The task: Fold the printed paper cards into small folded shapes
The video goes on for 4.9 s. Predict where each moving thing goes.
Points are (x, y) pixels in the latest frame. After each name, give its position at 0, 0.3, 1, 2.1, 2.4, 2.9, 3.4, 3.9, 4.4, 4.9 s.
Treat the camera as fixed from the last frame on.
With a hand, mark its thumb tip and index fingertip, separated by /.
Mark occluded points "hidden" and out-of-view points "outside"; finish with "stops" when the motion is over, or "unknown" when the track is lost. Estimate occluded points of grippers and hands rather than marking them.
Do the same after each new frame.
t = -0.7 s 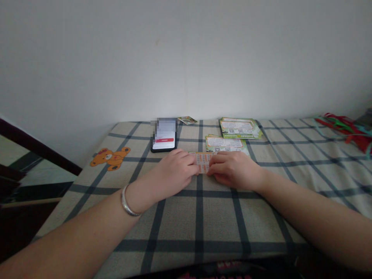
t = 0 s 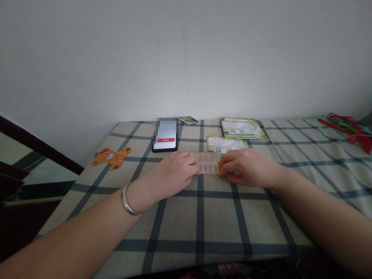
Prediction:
left hand: (192, 173)/(194, 176) (192, 172)/(194, 176) (199, 172)/(203, 173) (192, 174)/(198, 176) (189, 172)/(195, 177) (182, 172)/(193, 177) (184, 172)/(190, 177) (187, 173)/(195, 177) (184, 171)/(195, 177) (184, 170)/(190, 178)
right hand: (229, 175)/(225, 180) (234, 174)/(228, 179) (221, 172)/(214, 172) (219, 173)/(210, 174) (219, 174)/(210, 175) (219, 174)/(210, 175) (218, 174)/(210, 174) (214, 175)/(201, 172) (226, 171)/(216, 175) (235, 168)/(225, 175)

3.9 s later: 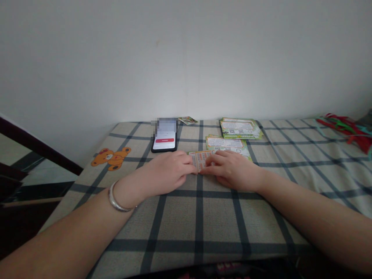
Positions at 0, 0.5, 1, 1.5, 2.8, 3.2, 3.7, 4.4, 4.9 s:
printed paper card with orange text: (204, 160) (206, 162) (206, 162) (206, 161) (210, 163) (211, 165) (211, 167) (210, 168) (210, 172)
left hand: (187, 173)/(195, 177) (183, 171)/(194, 177) (183, 170)/(189, 178) (189, 174)/(194, 171) (194, 174)/(203, 172) (191, 175)/(202, 174) (192, 172)/(201, 170) (192, 169)/(201, 165) (193, 170)/(202, 166)
right hand: (213, 176)/(200, 172) (225, 171)/(215, 176) (233, 168)/(224, 175) (224, 169)/(217, 166) (221, 172)/(217, 170) (225, 177)/(218, 174) (225, 179)/(214, 181) (223, 180)/(217, 181) (213, 171)/(212, 172)

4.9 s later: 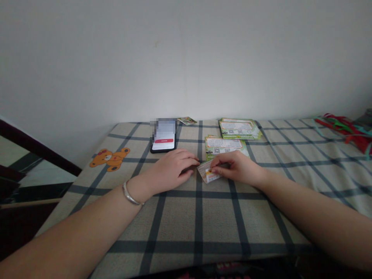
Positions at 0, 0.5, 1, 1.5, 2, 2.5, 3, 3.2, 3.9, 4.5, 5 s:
left hand: (192, 170)/(201, 166) (192, 169)/(200, 167) (193, 171)/(202, 171) (192, 170)/(201, 170) (191, 168)/(199, 165) (193, 169)/(200, 167) (198, 170)/(201, 169) (199, 173)/(202, 169) (197, 168)/(200, 167) (192, 161)/(196, 161) (194, 163)/(194, 161)
right hand: (212, 171)/(211, 172) (205, 168)/(205, 168) (208, 163)/(208, 162) (212, 177)/(206, 171) (211, 176)/(204, 171) (211, 174)/(203, 170) (210, 174)/(203, 170) (210, 175)/(204, 171) (212, 167)/(208, 168) (212, 164)/(210, 158) (211, 164)/(212, 161)

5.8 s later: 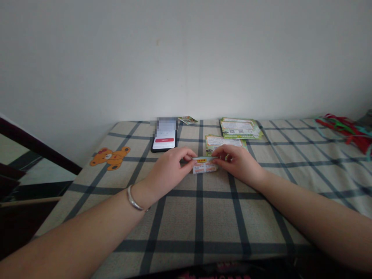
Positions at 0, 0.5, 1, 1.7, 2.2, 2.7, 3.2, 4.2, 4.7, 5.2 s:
left hand: (194, 161)/(195, 159) (193, 161)/(193, 161) (194, 163)/(194, 163) (194, 164)/(194, 161) (195, 167)/(195, 169) (196, 169)/(194, 170) (197, 170)/(194, 170) (194, 171)/(192, 172) (193, 171)/(191, 172) (191, 173)/(192, 171)
right hand: (214, 161)/(212, 158) (214, 160)/(212, 160) (212, 163)/(211, 163) (211, 164)/(208, 162) (215, 168)/(205, 172) (207, 172)/(209, 172) (207, 173)/(209, 172) (205, 179)/(195, 179) stops

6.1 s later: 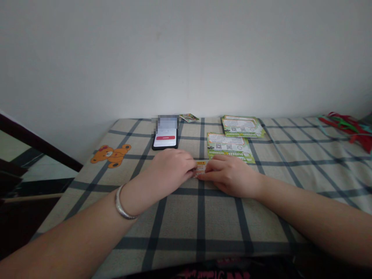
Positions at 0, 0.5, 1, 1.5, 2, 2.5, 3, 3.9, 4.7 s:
printed paper card with orange text: (202, 168) (203, 168) (203, 167) (205, 168) (205, 168) (206, 168) (208, 167) (208, 163) (207, 157)
left hand: (194, 172)/(191, 172) (191, 175)/(194, 180) (189, 176)/(191, 182) (188, 176)/(193, 183) (187, 176)/(191, 183) (189, 174)/(194, 181) (197, 174)/(200, 171) (199, 168)/(200, 155) (197, 165)/(201, 152)
right hand: (208, 179)/(197, 179) (212, 179)/(197, 178) (210, 178)/(200, 177) (221, 177)/(215, 181) (229, 174)/(223, 183) (223, 178)/(217, 181) (225, 174)/(220, 180) (219, 161)/(213, 156) (223, 160)/(218, 160)

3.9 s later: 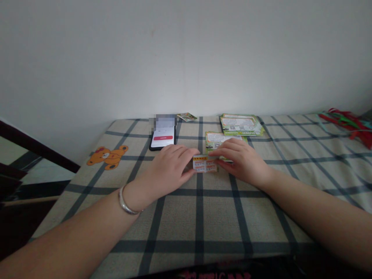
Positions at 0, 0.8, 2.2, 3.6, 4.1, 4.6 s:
left hand: (195, 169)/(197, 155) (193, 166)/(197, 152) (196, 167)/(199, 166) (198, 172)/(204, 172) (199, 175)/(207, 173) (199, 176)/(206, 172)
right hand: (216, 161)/(210, 156) (220, 160)/(216, 160) (217, 169)/(210, 170) (208, 163)/(206, 163) (209, 166)/(204, 163) (209, 166)/(208, 164)

